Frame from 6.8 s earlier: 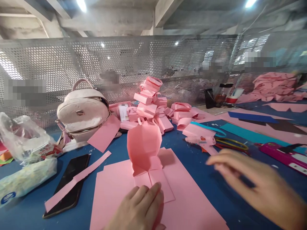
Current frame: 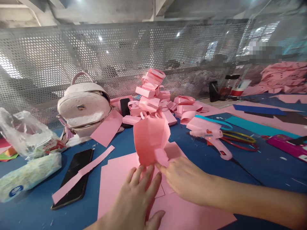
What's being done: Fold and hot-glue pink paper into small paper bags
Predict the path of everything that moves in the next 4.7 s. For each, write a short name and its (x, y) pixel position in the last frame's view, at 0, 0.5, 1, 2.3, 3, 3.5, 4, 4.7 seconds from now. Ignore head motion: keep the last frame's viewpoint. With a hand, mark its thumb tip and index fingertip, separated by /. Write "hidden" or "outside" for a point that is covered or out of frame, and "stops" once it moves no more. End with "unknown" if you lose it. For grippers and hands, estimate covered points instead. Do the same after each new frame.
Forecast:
partly folded pink paper bag: (152, 153) (153, 153) (152, 153) (127, 189) (140, 192) (139, 196) (143, 197) (141, 174)
left hand: (165, 216)/(161, 174) (161, 212)/(161, 175) (155, 202)/(157, 176) (108, 154)/(116, 171) (131, 177)/(131, 171) unknown
right hand: (174, 176)/(161, 169) (181, 167)/(161, 154) unknown

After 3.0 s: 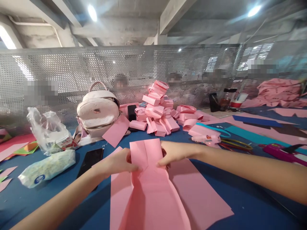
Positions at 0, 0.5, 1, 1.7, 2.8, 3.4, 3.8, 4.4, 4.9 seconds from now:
partly folded pink paper bag: (150, 182) (150, 185) (152, 187) (152, 166) (144, 148) (161, 165) (160, 165) (154, 147) (153, 145)
right hand: (159, 168)/(156, 165) (150, 168)/(137, 153) (149, 166)/(140, 155) (159, 160)/(154, 143) (169, 158)/(169, 165) (181, 176)/(174, 178) (176, 172)/(176, 177) (171, 157)/(161, 149) (173, 159)/(158, 152)

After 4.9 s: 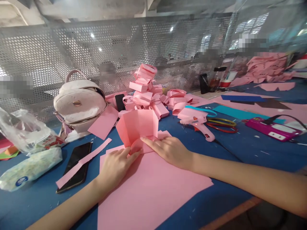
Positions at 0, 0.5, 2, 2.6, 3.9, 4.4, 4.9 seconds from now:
partly folded pink paper bag: (138, 132) (137, 133) (136, 148) (138, 147) (138, 144) (141, 145) (142, 145)
left hand: (132, 155)/(140, 151) (128, 156)/(140, 151) (133, 156)/(137, 150) (134, 157)/(137, 151) (140, 157)/(145, 162) (137, 156)/(141, 161) (138, 156)/(139, 164)
right hand: (159, 143)/(143, 138) (152, 156)/(151, 155) (151, 151)/(145, 146) (153, 156)/(153, 147) (145, 157)/(147, 161) (153, 152)/(155, 154) (155, 149)/(157, 152)

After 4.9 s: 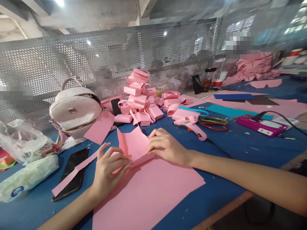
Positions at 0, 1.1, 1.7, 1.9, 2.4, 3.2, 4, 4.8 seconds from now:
partly folded pink paper bag: (134, 147) (135, 149) (137, 144) (138, 145) (142, 140) (144, 137) (142, 137) (139, 143)
left hand: (130, 159)/(131, 167) (131, 173)/(136, 177) (126, 162)/(135, 163) (134, 167)/(141, 165) (142, 157)/(147, 157) (139, 161)/(146, 157) (140, 159)/(146, 159) (143, 166)/(145, 170)
right hand: (147, 150)/(148, 154) (145, 165)/(149, 169) (156, 138)/(148, 135) (157, 131)/(152, 127) (160, 130)/(158, 126) (154, 131)/(145, 140) (155, 129)/(143, 142) (154, 133)/(138, 150)

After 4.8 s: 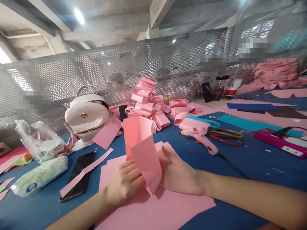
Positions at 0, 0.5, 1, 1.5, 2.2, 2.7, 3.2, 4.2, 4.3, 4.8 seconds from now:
partly folded pink paper bag: (143, 153) (136, 133) (132, 144) (131, 138) (128, 137) (132, 142) (151, 144) (166, 154) (162, 151) (141, 150)
left hand: (145, 178)/(147, 182) (134, 154)/(140, 153) (139, 151)/(139, 147) (141, 155)/(140, 150) (136, 156)/(138, 163) (142, 169)/(143, 176) (145, 173)/(151, 174) (143, 173)/(153, 165) (143, 171)/(151, 162) (140, 166)/(141, 175)
right hand: (159, 145)/(142, 160) (154, 164)/(142, 151) (154, 184)/(144, 149) (155, 190)/(146, 149) (154, 185)/(138, 157) (160, 184)/(142, 160) (159, 152)/(152, 153) (153, 159)/(144, 156) (154, 154)/(143, 155) (158, 145)/(144, 156)

